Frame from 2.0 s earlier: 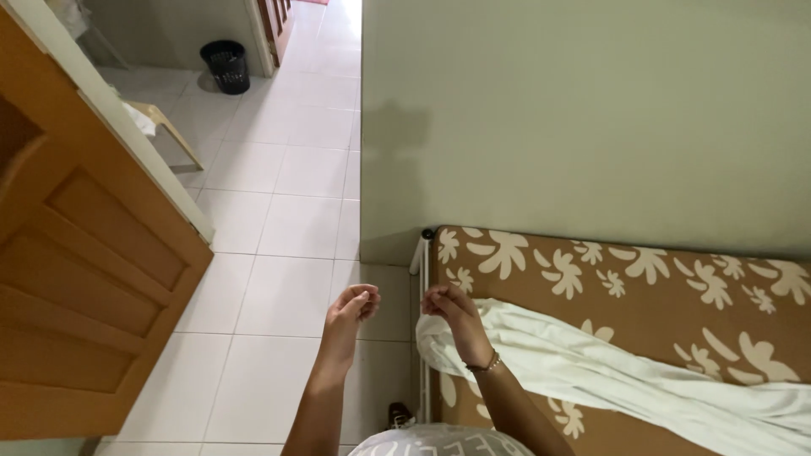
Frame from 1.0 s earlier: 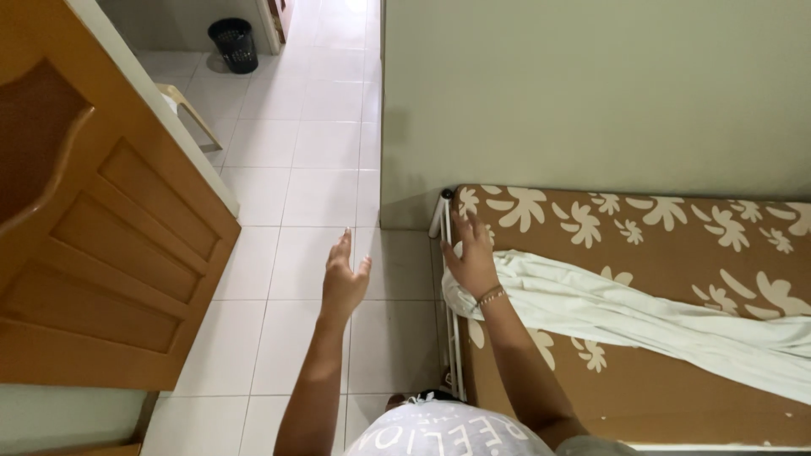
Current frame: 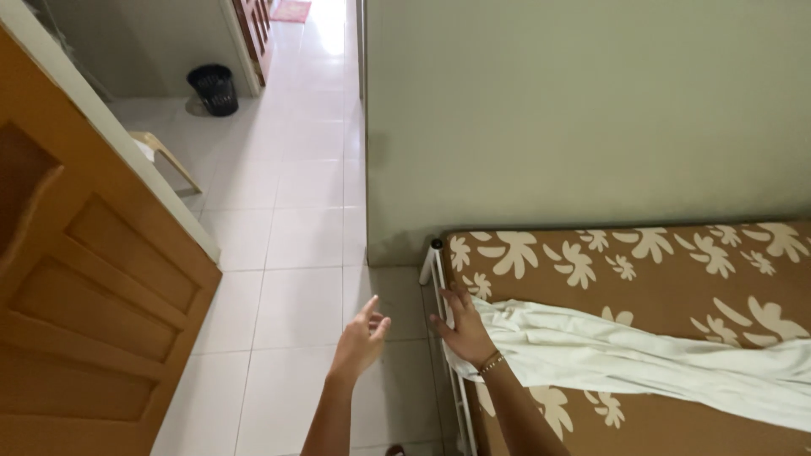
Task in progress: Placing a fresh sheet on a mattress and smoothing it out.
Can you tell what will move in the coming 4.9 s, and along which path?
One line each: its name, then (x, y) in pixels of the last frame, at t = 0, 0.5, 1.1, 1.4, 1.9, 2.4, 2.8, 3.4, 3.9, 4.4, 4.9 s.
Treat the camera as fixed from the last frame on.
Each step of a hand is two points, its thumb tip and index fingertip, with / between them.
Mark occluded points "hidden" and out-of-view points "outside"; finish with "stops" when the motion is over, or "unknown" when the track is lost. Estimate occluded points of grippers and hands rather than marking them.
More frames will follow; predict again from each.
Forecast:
left hand: (389, 324)/(376, 302) (374, 285)/(362, 266) (349, 302)/(342, 288) (359, 272)/(350, 259) (383, 194)/(372, 179) (394, 107)/(387, 72) (393, 102)/(389, 64) (393, 107)/(390, 73) (399, 104)/(392, 75) (396, 99)/(393, 72) (427, 102)/(429, 72)
right hand: (433, 318)/(441, 289) (421, 276)/(426, 250) (385, 294)/(386, 273) (400, 256)/(409, 244) (423, 193)/(427, 179) (415, 100)/(423, 64) (407, 80)/(418, 41) (405, 90)/(417, 59) (406, 87)/(418, 60) (406, 86)/(418, 56) (452, 104)/(466, 86)

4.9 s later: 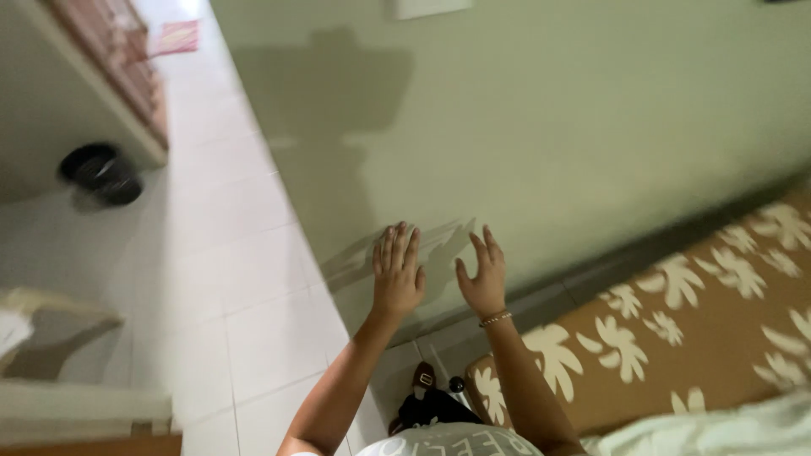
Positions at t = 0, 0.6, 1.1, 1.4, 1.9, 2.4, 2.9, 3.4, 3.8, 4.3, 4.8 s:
left hand: (420, 267)/(414, 231) (549, 281)/(576, 248) (644, 280)/(667, 248) (702, 319)/(722, 305) (742, 429)/(766, 434) outside outside outside outside (707, 454)/outside (688, 327)/(697, 335)
right hand: (458, 260)/(472, 231) (597, 290)/(616, 285) (657, 316)/(674, 316) (685, 389)/(702, 397) outside outside outside outside outside outside (671, 384)/(675, 395)

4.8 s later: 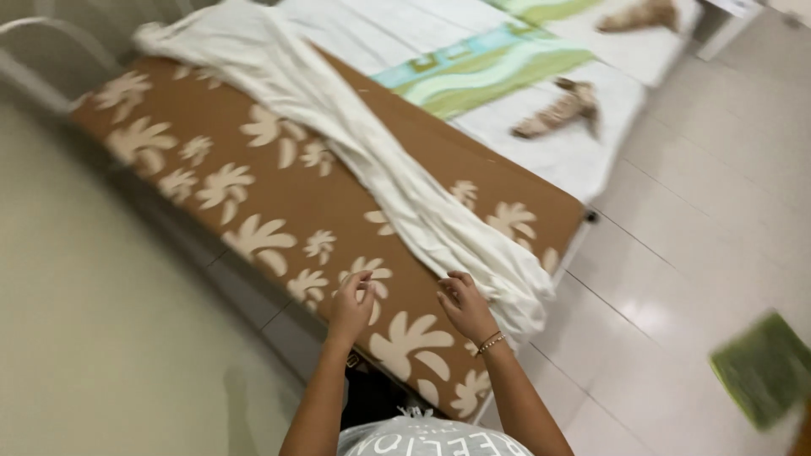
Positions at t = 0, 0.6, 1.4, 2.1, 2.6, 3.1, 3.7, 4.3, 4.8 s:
left hand: (372, 285)/(372, 272) (178, 271)/(170, 262) (136, 267)/(132, 261) (89, 190)/(89, 187) (91, 177)/(95, 173) (60, 174)/(65, 172) (80, 121)/(85, 120) (121, 97)/(126, 97) (154, 117)/(147, 109)
right hand: (439, 294)/(441, 285) (298, 270)/(297, 257) (240, 232)/(239, 222) (156, 182)/(156, 176) (112, 167)/(115, 162) (107, 137)/(109, 133) (117, 96)/(126, 94) (156, 90)/(165, 92) (198, 80)/(203, 77)

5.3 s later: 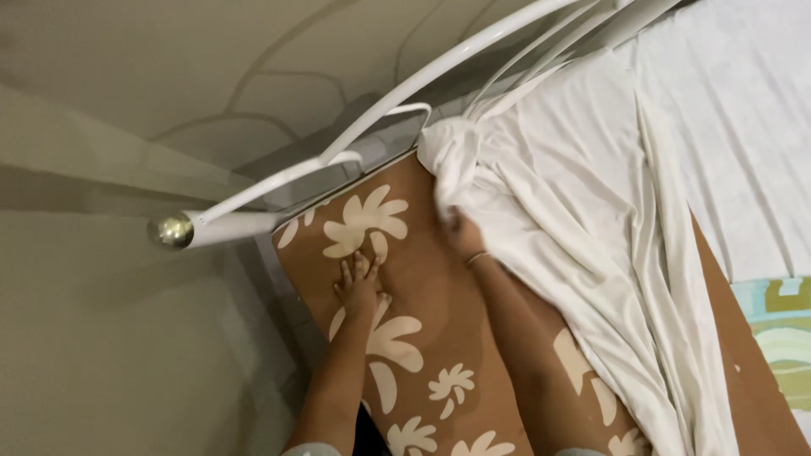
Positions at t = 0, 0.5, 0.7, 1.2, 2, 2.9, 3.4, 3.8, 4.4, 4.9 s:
white bed sheet: (589, 228) (562, 247) (547, 247) (518, 253) (494, 233) (506, 268) (551, 282) (558, 278) (561, 272) (564, 287)
left hand: (383, 296)/(377, 257) (370, 247)/(371, 231) (421, 290)/(418, 269) (337, 269)/(327, 248) (298, 248)/(298, 251) (300, 289)/(300, 288) (323, 318)/(326, 322) (361, 336)/(352, 335) (427, 392)/(428, 366) (447, 418)/(449, 405)
right hand: (447, 222)/(451, 208) (382, 294)/(371, 290) (361, 325)/(349, 316) (343, 302)/(338, 284) (317, 206)/(319, 201) (327, 245)/(324, 215) (371, 346)/(366, 311) (404, 340)/(402, 336) (470, 387)/(469, 365) (475, 437)/(482, 413)

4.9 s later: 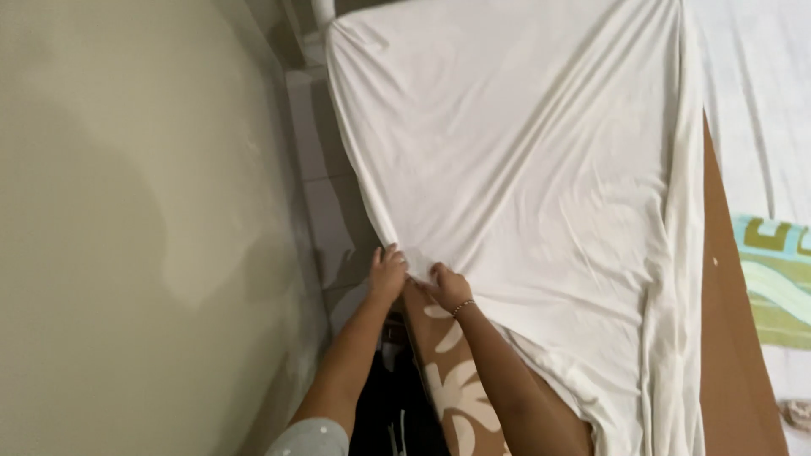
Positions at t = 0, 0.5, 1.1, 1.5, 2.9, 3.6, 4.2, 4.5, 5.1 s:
white bed sheet: (545, 177) (561, 208) (583, 268) (577, 331) outside outside outside outside outside
left hand: (402, 270)/(407, 263) (420, 327)/(415, 314) (433, 382)/(432, 378) (461, 392)/(471, 381) outside outside outside outside outside
right hand: (421, 284)/(434, 272) (488, 317)/(490, 312) (503, 349)/(508, 339) (479, 397)/(472, 384) outside outside outside outside outside

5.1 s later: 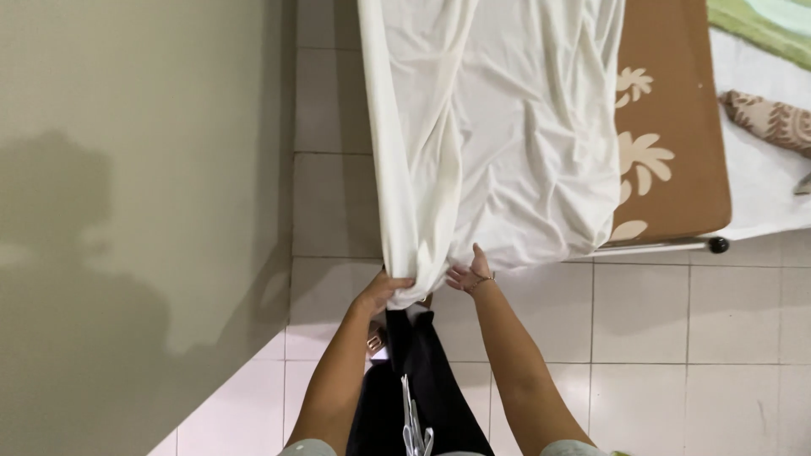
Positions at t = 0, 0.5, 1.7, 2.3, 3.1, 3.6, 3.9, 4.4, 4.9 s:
white bed sheet: (488, 133) (486, 144) (486, 148) (481, 136) (467, 107) (476, 116) (507, 107) (540, 116) (541, 155)
left hand: (414, 282)/(415, 271) (374, 281)/(392, 276) (402, 284)/(404, 252) (468, 252)/(462, 229) (521, 240)/(517, 231) (568, 214)/(549, 192) (619, 229)/(591, 202) (653, 245)/(630, 225) (665, 233)/(656, 213)
right hand: (475, 242)/(462, 265) (470, 229)/(507, 239) (551, 230)/(556, 227) (572, 230)/(572, 230) (578, 190)/(584, 184) (584, 170)/(580, 175) (659, 166)/(646, 170) (694, 177)/(681, 184) (683, 205)/(693, 191)

